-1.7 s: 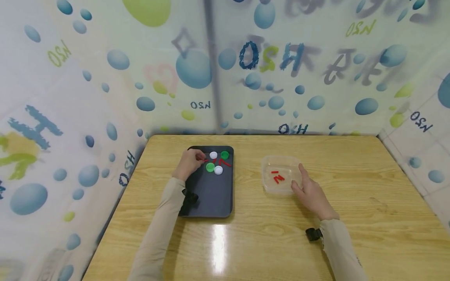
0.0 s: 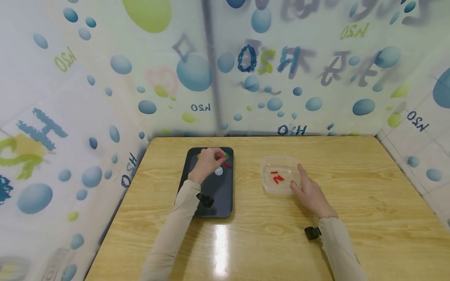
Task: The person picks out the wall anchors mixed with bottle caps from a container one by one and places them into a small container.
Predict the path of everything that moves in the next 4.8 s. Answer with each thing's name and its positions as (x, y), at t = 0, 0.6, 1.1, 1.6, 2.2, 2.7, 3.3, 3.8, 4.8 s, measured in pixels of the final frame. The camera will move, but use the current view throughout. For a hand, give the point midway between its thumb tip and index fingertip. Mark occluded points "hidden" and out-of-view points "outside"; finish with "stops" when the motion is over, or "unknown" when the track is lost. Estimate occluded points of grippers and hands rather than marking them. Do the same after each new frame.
red wall anchor: (227, 159) (242, 160) (255, 161) (271, 165) (281, 171) (271, 183) stops
left hand: (222, 158) (238, 160) (251, 160) (266, 164) (277, 170) (266, 166) (240, 158) (220, 156) (211, 161)

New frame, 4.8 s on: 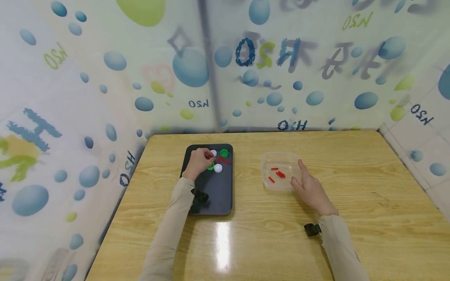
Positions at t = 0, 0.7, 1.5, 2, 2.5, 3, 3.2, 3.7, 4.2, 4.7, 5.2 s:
red wall anchor: (214, 160) (214, 160) (214, 159) (217, 154) (233, 149) (249, 152) (258, 154) (270, 161) (278, 166) (272, 180) (272, 180)
left hand: (211, 158) (210, 159) (210, 159) (213, 154) (229, 150) (244, 151) (253, 153) (265, 160) (274, 165) (274, 166) (266, 159)

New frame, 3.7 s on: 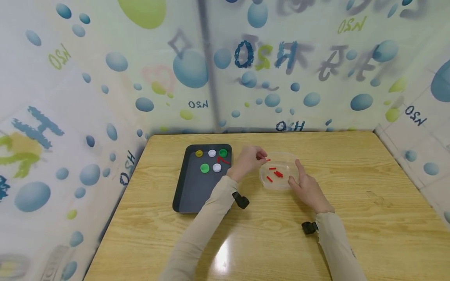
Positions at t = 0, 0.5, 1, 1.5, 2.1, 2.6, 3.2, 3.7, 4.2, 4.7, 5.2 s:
red wall anchor: (268, 161) (276, 166) (271, 180) stops
left hand: (263, 159) (271, 165) (272, 166) (264, 158) (245, 151) (229, 151) (218, 155) (216, 159) (214, 159) (212, 159) (219, 152)

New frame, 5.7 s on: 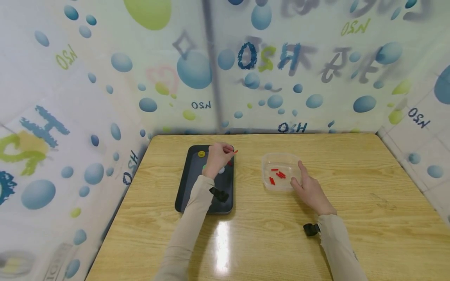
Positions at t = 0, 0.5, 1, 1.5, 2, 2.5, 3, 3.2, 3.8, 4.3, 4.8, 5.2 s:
red wall anchor: (236, 151) (244, 153) (258, 156) (273, 159) (281, 166) (275, 182) stops
left hand: (231, 152) (240, 153) (252, 155) (267, 159) (276, 166) (274, 166) (268, 162) (262, 159) (243, 151) (229, 152) (227, 157) (224, 160)

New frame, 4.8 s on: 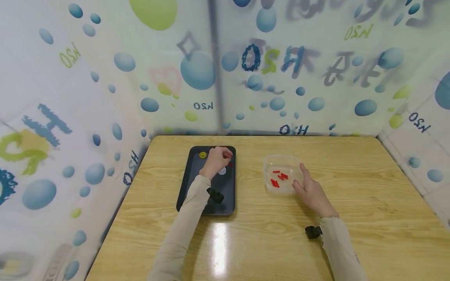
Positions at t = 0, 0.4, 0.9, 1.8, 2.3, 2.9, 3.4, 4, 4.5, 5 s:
red wall anchor: (231, 165) (231, 165) (231, 164) (233, 158) (242, 155) (261, 157) (272, 163) (283, 171) stops
left hand: (228, 158) (226, 162) (226, 162) (228, 155) (237, 153) (255, 154) (267, 160) (278, 168) (273, 165) (253, 156)

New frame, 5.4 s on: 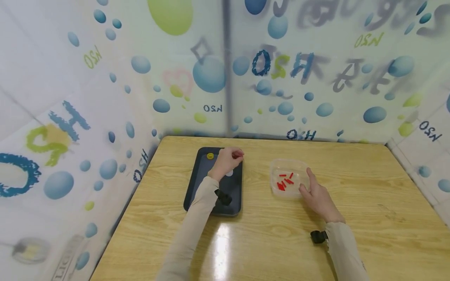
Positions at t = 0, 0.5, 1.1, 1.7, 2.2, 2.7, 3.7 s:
red wall anchor: (231, 165) (231, 165) (231, 165) (231, 164) (236, 160) (257, 158) (286, 175)
left hand: (240, 157) (228, 161) (226, 163) (226, 164) (230, 159) (251, 157) (283, 169)

